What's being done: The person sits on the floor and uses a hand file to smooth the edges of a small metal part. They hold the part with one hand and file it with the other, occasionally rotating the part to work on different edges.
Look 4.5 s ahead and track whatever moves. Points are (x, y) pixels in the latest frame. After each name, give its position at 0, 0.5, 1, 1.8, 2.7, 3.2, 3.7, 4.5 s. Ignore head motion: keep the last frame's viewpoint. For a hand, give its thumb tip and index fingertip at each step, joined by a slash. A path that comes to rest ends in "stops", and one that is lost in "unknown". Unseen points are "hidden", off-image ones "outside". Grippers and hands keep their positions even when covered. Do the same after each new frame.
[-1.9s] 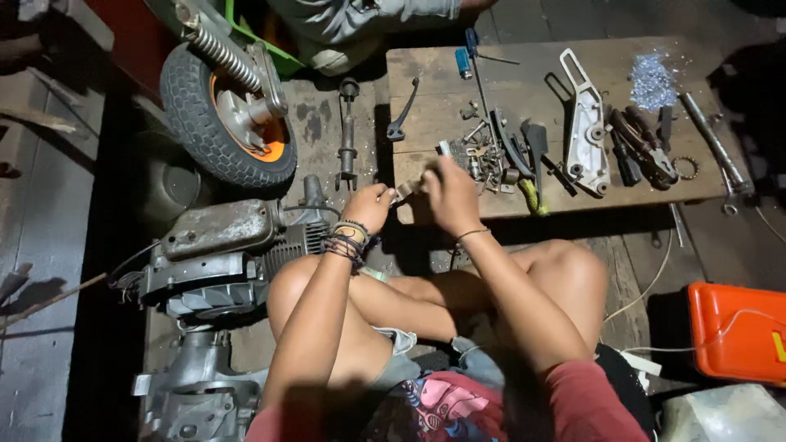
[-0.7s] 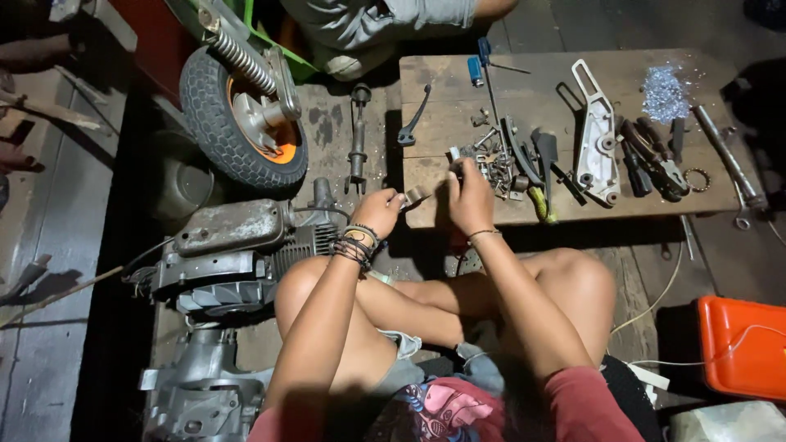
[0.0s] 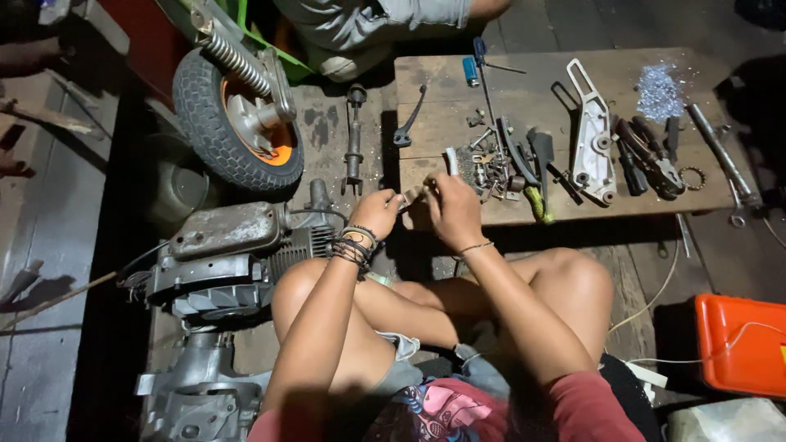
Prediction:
small dark abrasive file: (430, 183) (437, 177) (439, 171) (446, 168) (438, 174) (441, 170) (445, 171) (436, 178)
right hand: (426, 191)/(430, 185) (428, 179)/(433, 173) (430, 176)/(431, 168) (439, 168)/(440, 162) (432, 175)/(432, 171) (435, 173)/(435, 165) (443, 175)/(443, 167) (432, 185)/(434, 179)

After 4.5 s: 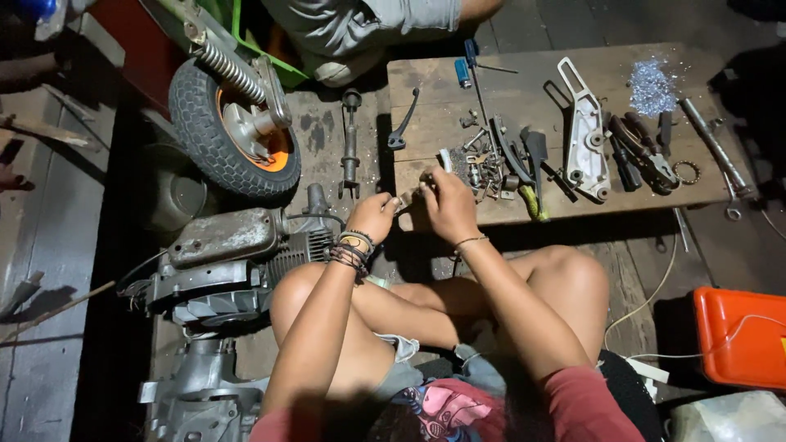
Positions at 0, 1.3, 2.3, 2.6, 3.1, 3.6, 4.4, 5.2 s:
small dark abrasive file: (426, 179) (438, 173) (440, 177) (440, 175) (433, 178) (438, 176) (446, 169) (434, 183)
right hand: (422, 187)/(424, 180) (434, 180)/(435, 173) (435, 184)/(436, 178) (435, 179)/(436, 172) (428, 182)/(429, 178) (432, 180)/(432, 174) (444, 173)/(446, 166) (428, 186)/(429, 178)

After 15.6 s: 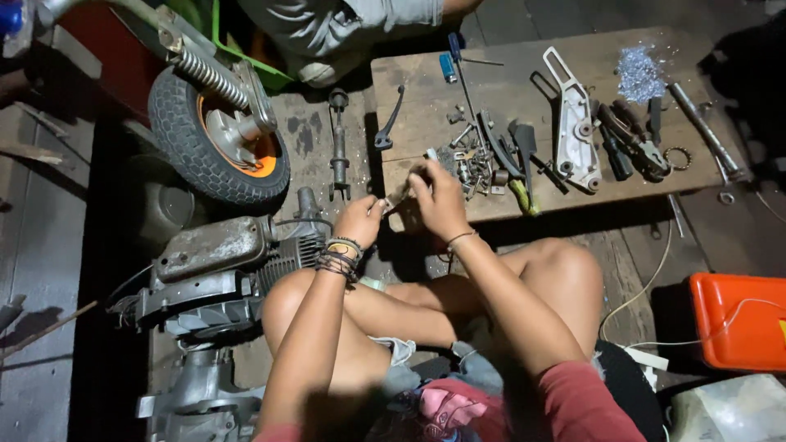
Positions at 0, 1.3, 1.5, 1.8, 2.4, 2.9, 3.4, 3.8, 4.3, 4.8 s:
small dark abrasive file: (418, 172) (408, 179) (411, 171) (412, 172) (406, 178) (434, 161) (420, 165) (412, 172) (413, 182) (426, 169)
right hand: (411, 176)/(411, 171) (403, 184)/(404, 180) (408, 180)/(411, 175) (407, 178)/(413, 169) (397, 183)/(403, 179) (428, 166)/(431, 161) (414, 170)/(417, 165) (406, 177)/(412, 172) (405, 187)/(410, 183) (421, 174)/(422, 168)

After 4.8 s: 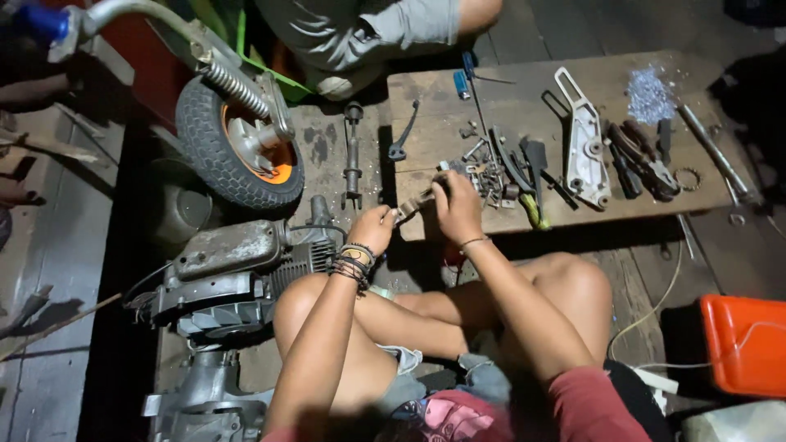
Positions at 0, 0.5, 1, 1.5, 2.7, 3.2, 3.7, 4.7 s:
small metal part: (404, 211) (404, 212) (408, 208) (409, 203) (417, 217) (415, 212) (418, 209) (420, 204)
small dark abrasive file: (440, 180) (426, 195) (532, 182) (538, 191) (492, 201) (469, 201) (475, 197) (450, 181)
left hand: (393, 211)/(394, 219) (394, 210)/(395, 219) (397, 210)/(397, 220) (404, 209)/(397, 216) (423, 220)/(412, 226) (418, 216)/(408, 222) (419, 222)/(404, 213) (421, 213)/(408, 202)
right hand: (434, 184)/(435, 180) (418, 201)/(421, 196) (530, 183)/(531, 178) (532, 190)/(533, 186) (485, 204)/(480, 199) (465, 200)/(461, 199) (480, 197)/(472, 192) (450, 178)/(446, 173)

